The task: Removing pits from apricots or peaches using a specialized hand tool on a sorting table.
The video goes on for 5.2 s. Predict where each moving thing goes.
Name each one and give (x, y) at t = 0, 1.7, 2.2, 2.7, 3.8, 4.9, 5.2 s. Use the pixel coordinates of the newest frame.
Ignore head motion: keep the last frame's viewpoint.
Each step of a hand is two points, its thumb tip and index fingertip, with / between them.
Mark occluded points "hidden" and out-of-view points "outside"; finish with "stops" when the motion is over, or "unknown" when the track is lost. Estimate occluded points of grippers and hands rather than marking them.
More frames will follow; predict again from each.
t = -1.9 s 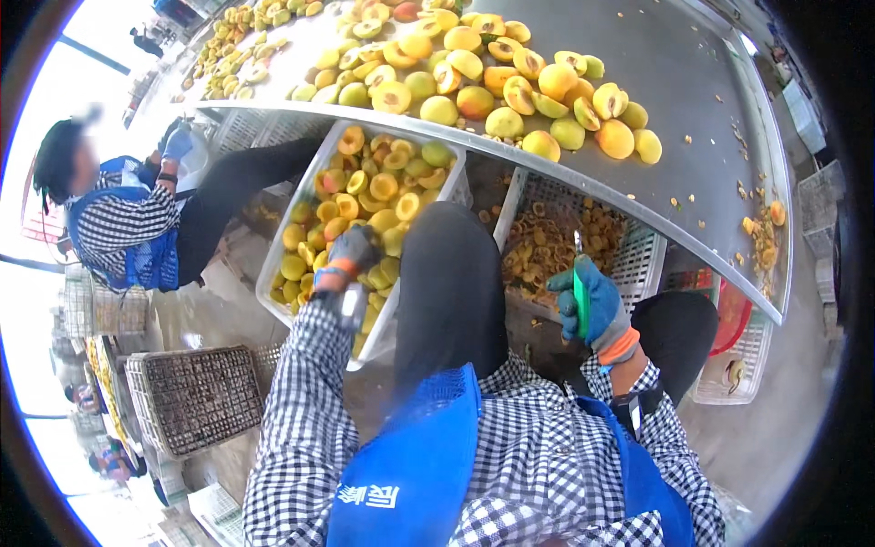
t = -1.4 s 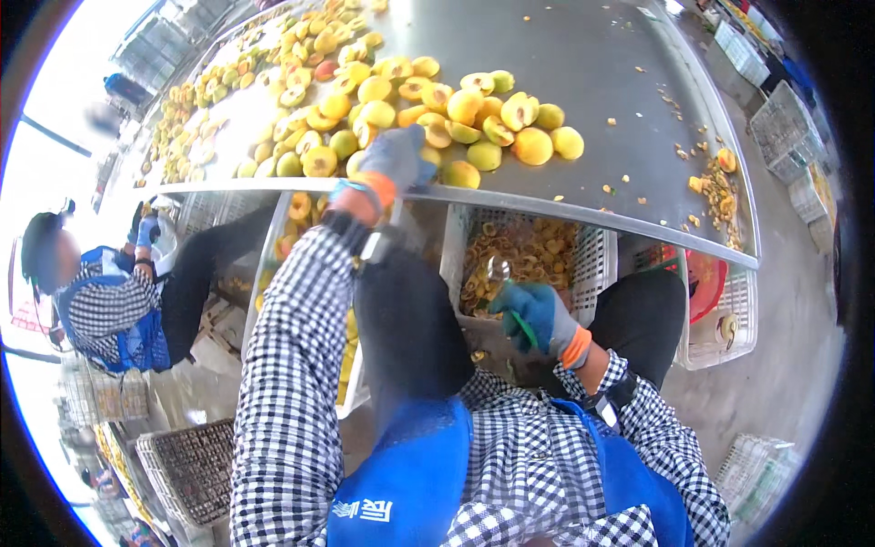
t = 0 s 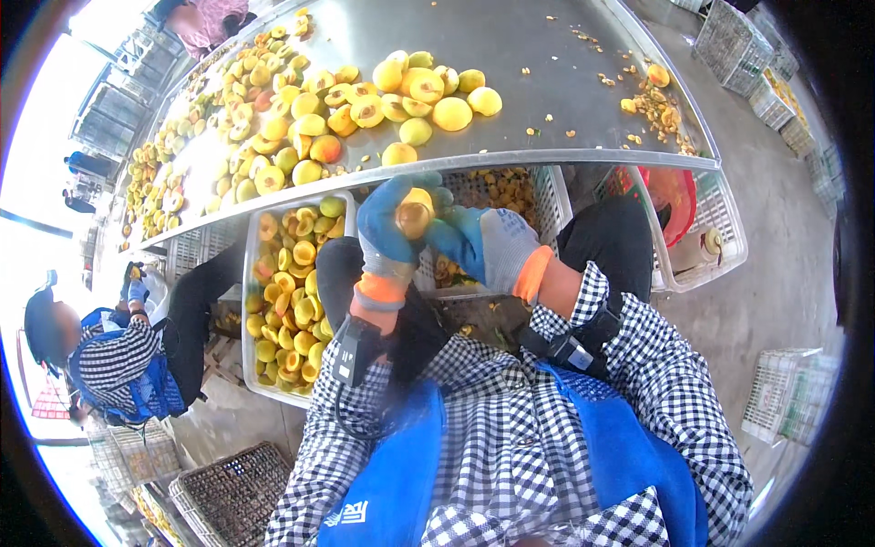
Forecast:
green-handled pitting tool: (427, 228) (477, 279) (482, 274) (484, 290) (503, 243) (472, 225) (452, 226)
yellow-green peach half: (414, 213) (467, 236) (457, 240) (481, 245) hidden hidden hidden
yellow peach half: (399, 156) (399, 156) (399, 156) (399, 156) (399, 156) (394, 177) (434, 205)
left hand: (413, 187)/(434, 181) (475, 213)/(481, 208) (467, 202)/(476, 209) (483, 221)/(492, 222) (301, 263)/(282, 258) (400, 189)/(392, 150) (427, 189)/(436, 163)
right hand: (436, 238)/(443, 223) (479, 246)/(454, 277) (470, 255)/(454, 261) (470, 297)/(460, 283) (495, 211)/(481, 257) (472, 258)/(473, 242) (457, 235)/(461, 229)

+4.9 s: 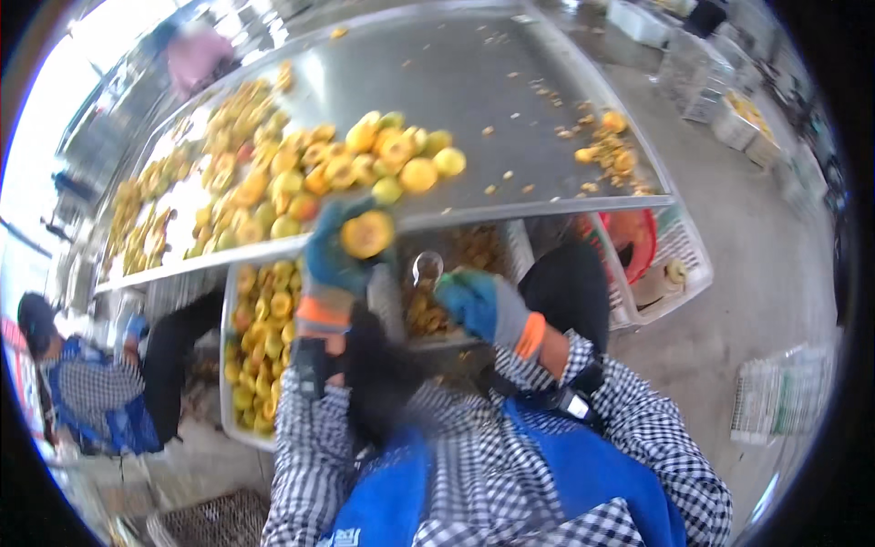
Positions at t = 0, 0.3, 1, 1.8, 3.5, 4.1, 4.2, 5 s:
green-handled pitting tool: (437, 278) (419, 279) (429, 279) (430, 316) (436, 357) (438, 357) (436, 359) (412, 323)
yellow peach half: (366, 234) (399, 265) (413, 270) (434, 298) (440, 321) (432, 318) (426, 319) (403, 288)
left hand: (372, 245)/(365, 209) (395, 247)/(404, 222) (385, 256)/(406, 230) (429, 260)/(451, 269) (435, 279)/(453, 299) (438, 283)/(455, 300) (435, 287)/(450, 305) (403, 260)/(428, 278)
right hand: (438, 307)/(439, 293) (423, 287)/(428, 281) (431, 289)/(425, 286) (430, 331)/(421, 325) (423, 365)/(420, 349) (437, 351)/(421, 355) (429, 344)/(416, 358) (414, 313)/(401, 351)

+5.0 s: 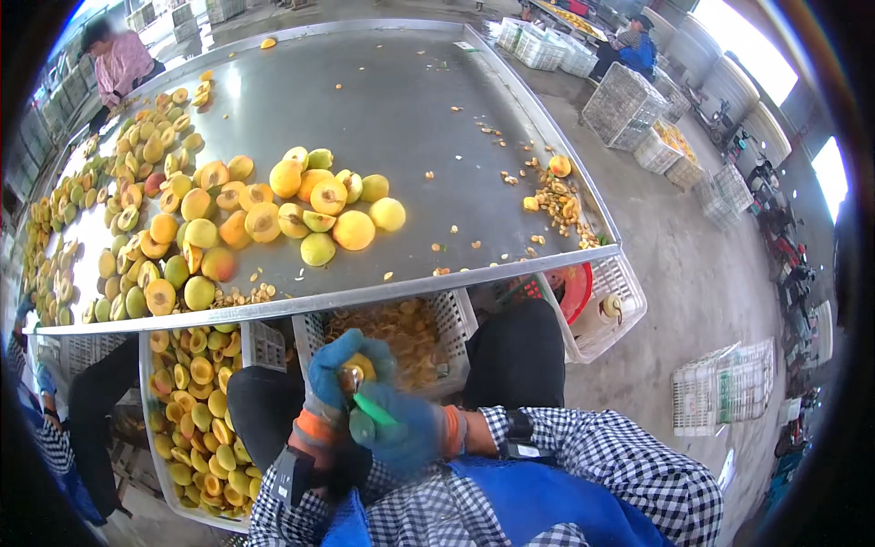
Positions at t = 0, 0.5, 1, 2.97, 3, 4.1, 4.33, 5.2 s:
green-handled pitting tool: (366, 402) (390, 357) (450, 250) (380, 283) (382, 285) (357, 350) (350, 355) (376, 373)
yellow peach half: (357, 371) (271, 359) hidden hidden hidden hidden hidden hidden
yellow peach half: hidden hidden hidden (343, 298) (349, 303) (335, 362) (337, 362) (361, 385)
left hand: (348, 332)/(375, 349) (280, 360)/(267, 327) (250, 469)/(229, 456) (348, 309)/(343, 290) (347, 312)/(348, 296) (329, 332)/(339, 331) (326, 328)/(341, 334) (370, 373)/(369, 356)
right hand: (366, 390)/(361, 433) (388, 379)/(393, 364) (432, 231)/(420, 237) (374, 307)/(370, 285) (372, 313)/(367, 291) (359, 364)/(370, 353) (358, 379)/(361, 374) (387, 397)/(377, 381)

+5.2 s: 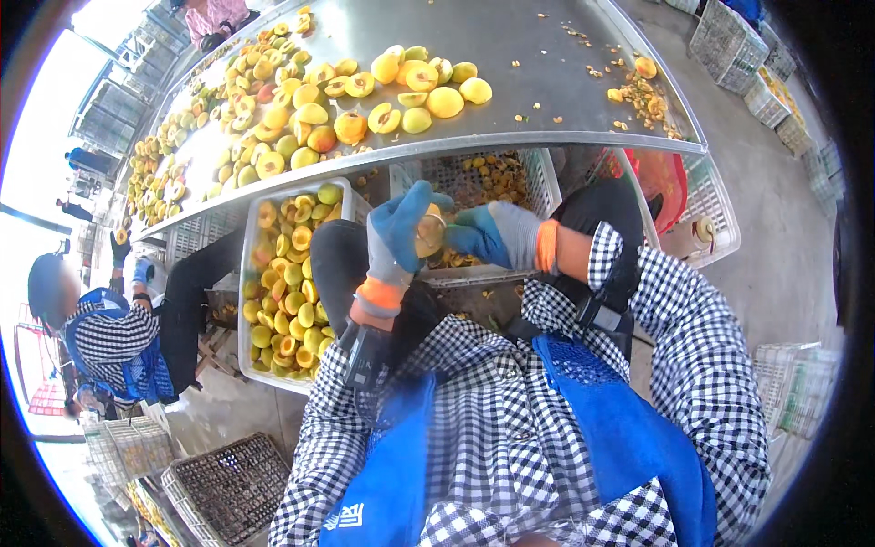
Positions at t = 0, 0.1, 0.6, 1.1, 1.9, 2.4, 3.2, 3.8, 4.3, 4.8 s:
green-handled pitting tool: (446, 224) (447, 237) (453, 235) (446, 223) (474, 280) (470, 296) (504, 231) (493, 258) (473, 245) (472, 198)
yellow peach half: (428, 231) (430, 237) (430, 228) (427, 226) (450, 257) (448, 264) (321, 224) hidden hidden hidden
left hand: (438, 220)/(439, 203) (439, 227)/(439, 211) (418, 192)/(433, 209) (423, 202)/(425, 189) (446, 212)/(456, 223) (462, 240)/(470, 240) (326, 229)/(315, 205) (324, 377)/(311, 353) (288, 243)/(280, 232) (399, 109)/(396, 106)
right hand: (452, 248)/(447, 236) (453, 266)/(444, 254) (450, 276)/(456, 243) (449, 244)/(460, 238) (456, 275)/(446, 269) (458, 294)/(444, 292) (497, 213)/(494, 236) (471, 240)/(475, 259) (465, 255)/(472, 263) (465, 215)/(466, 208)

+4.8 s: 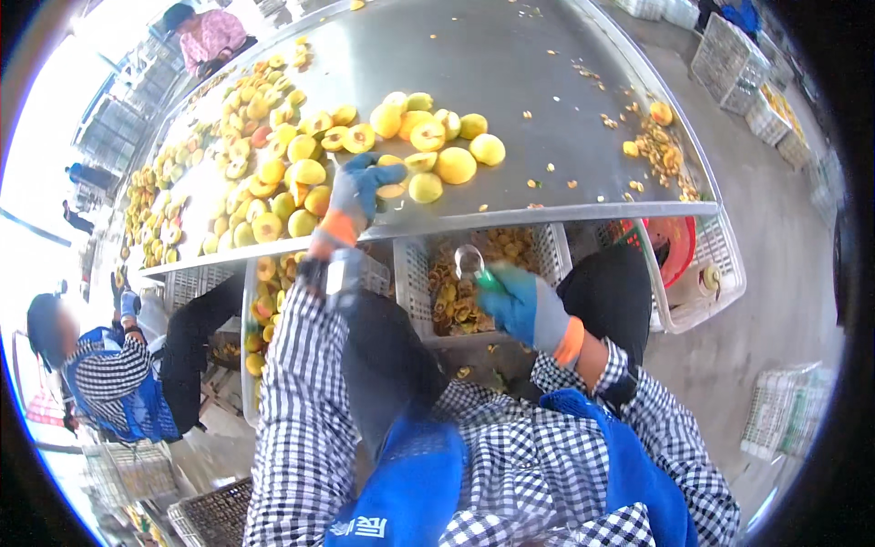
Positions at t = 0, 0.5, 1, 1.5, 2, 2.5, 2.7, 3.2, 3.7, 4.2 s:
green-handled pitting tool: (484, 278) (461, 278) (455, 293) (485, 347) (482, 348) (483, 358) (483, 356) (477, 350) (474, 356) (458, 313)
yellow peach half: (391, 178) (450, 259) (449, 286) (466, 319) (450, 324) (471, 322) (464, 332) (463, 318) (459, 325) (407, 275)
left hand: (406, 173)/(403, 166) (442, 236)/(457, 227) (455, 272)/(454, 255) (468, 275)/(482, 295) (453, 283)/(473, 298) (470, 281)/(483, 295) (485, 296)/(491, 309) (478, 289)/(483, 301) (477, 312)/(484, 314) (398, 250)/(411, 256)
right hand: (477, 298)/(477, 286) (464, 290)/(467, 277) (446, 330)/(447, 303) (476, 341)/(464, 348) (467, 365)/(460, 343) (469, 379)/(462, 358) (469, 356)/(456, 364) (467, 346)/(451, 349) (456, 350)/(439, 353) (459, 297)/(449, 350)

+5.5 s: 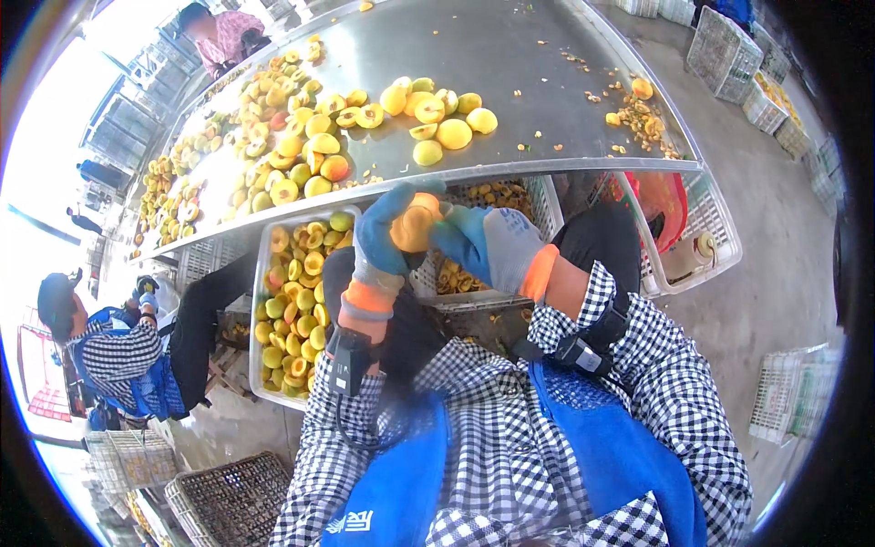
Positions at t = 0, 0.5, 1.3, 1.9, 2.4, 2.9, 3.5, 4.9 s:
green-handled pitting tool: (437, 226) (452, 239) (437, 251) (449, 283) (449, 252) (474, 239) (476, 237) (439, 240)
orange peach half: (414, 223) (431, 248) (426, 238) (430, 251) (443, 220) hidden hidden hidden
yellow peach half: (394, 100) (394, 100) (394, 100) (394, 100) (394, 100) (394, 100) (393, 110) (412, 245)
left hand: (418, 202)/(426, 189) (448, 236)/(447, 223) (445, 241)/(441, 212) (442, 229)/(450, 230) (445, 196)/(461, 188) (310, 225)/(304, 220) (401, 109)/(399, 93) (429, 230)/(423, 206)
right hand: (439, 235)/(448, 223) (455, 260)/(465, 247) (434, 259)/(435, 276) (449, 294)/(428, 298) (447, 238)/(441, 279) (472, 256)/(480, 247) (476, 249)/(474, 235) (434, 254)/(450, 246)

